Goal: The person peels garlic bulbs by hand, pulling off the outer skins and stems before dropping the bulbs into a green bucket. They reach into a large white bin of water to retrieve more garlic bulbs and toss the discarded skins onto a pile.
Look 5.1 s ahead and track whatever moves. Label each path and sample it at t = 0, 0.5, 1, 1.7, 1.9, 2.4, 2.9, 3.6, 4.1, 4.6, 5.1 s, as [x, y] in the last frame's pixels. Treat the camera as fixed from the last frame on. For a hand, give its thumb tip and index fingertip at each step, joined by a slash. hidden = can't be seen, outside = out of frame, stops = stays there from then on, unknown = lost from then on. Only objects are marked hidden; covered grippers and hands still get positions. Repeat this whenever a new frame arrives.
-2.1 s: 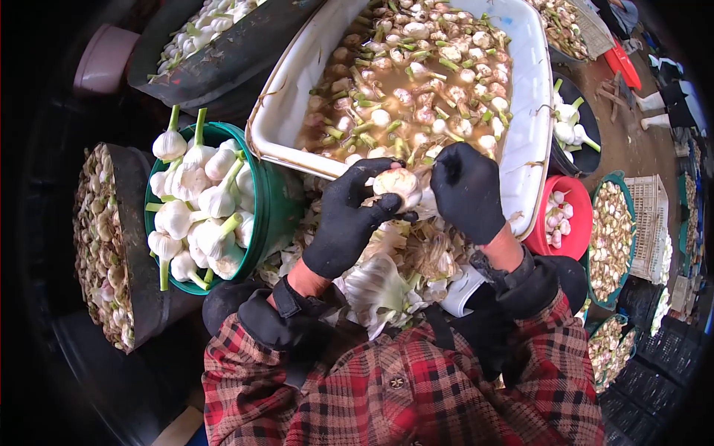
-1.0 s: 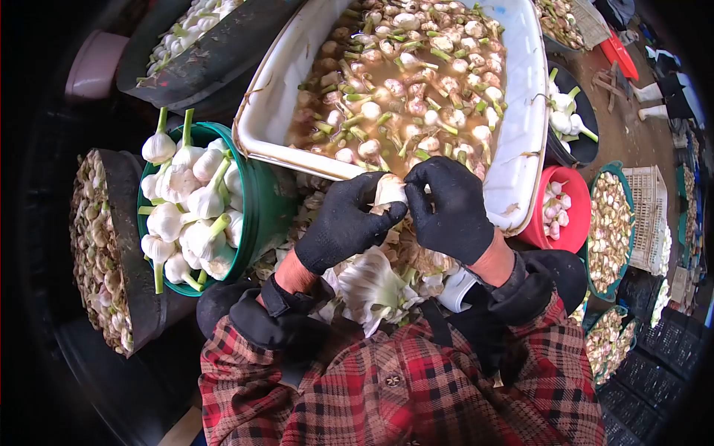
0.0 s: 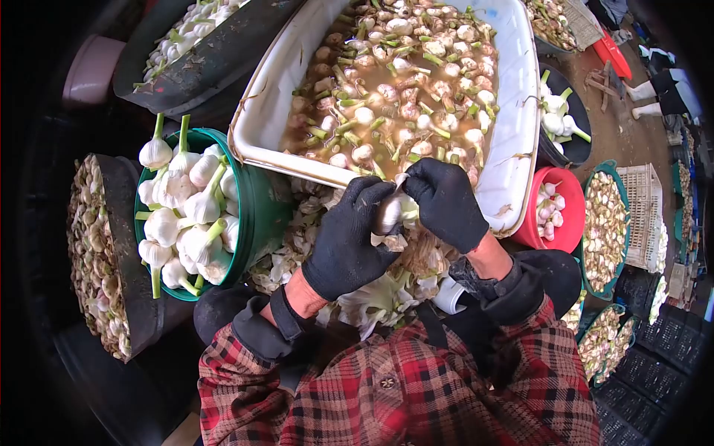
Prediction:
white garlic bulb with green stem: [390, 212] [392, 222] [310, 180] [364, 210] [343, 187] [345, 195] [352, 202] [352, 225] [363, 228] [364, 219] [375, 232]
small garlic bulb with pale stem: hidden hidden hidden [363, 115] [357, 132] [354, 160] [365, 174] [373, 178] [384, 200] [384, 196] [397, 211]
left hand: [394, 238]/[393, 184] [398, 248]/[411, 212] [310, 159]/[318, 159] [375, 202]/[376, 183] [352, 175]/[327, 145] [362, 177]/[348, 158] [369, 190]/[355, 168] [361, 193]/[370, 163] [393, 222]/[389, 195] [399, 218]/[383, 183] [400, 235]/[399, 186]
right hand: [407, 183]/[409, 184] [415, 181]/[417, 179] [403, 268]/[395, 238] [366, 123]/[370, 113] [349, 107]/[358, 134] [382, 167]/[387, 152] [395, 177]/[397, 173] [400, 181]/[401, 162] [406, 192]/[406, 185] [399, 187]/[404, 181] [409, 178]/[409, 182]

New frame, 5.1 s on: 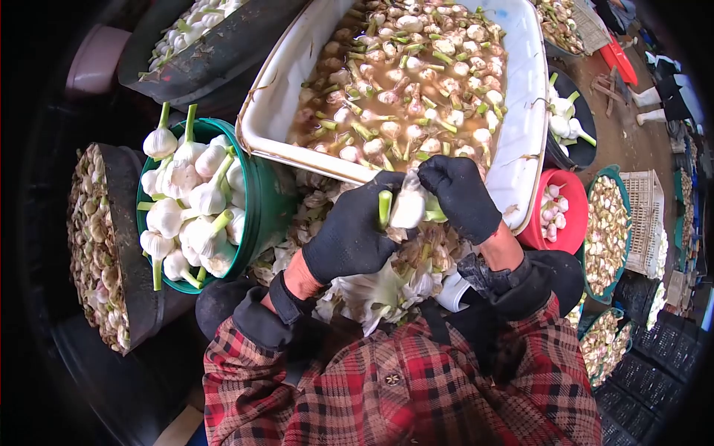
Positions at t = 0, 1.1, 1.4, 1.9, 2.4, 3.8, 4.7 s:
large garlic bulb: hidden hidden hidden [347, 123] [358, 138] [377, 162] [384, 175]
right hand: [421, 174]/[420, 178] [399, 303]/[393, 290] [401, 170]/[401, 160] [363, 131]/[366, 122] [404, 147]/[396, 125] [414, 161]/[408, 141] [411, 173]/[412, 164]

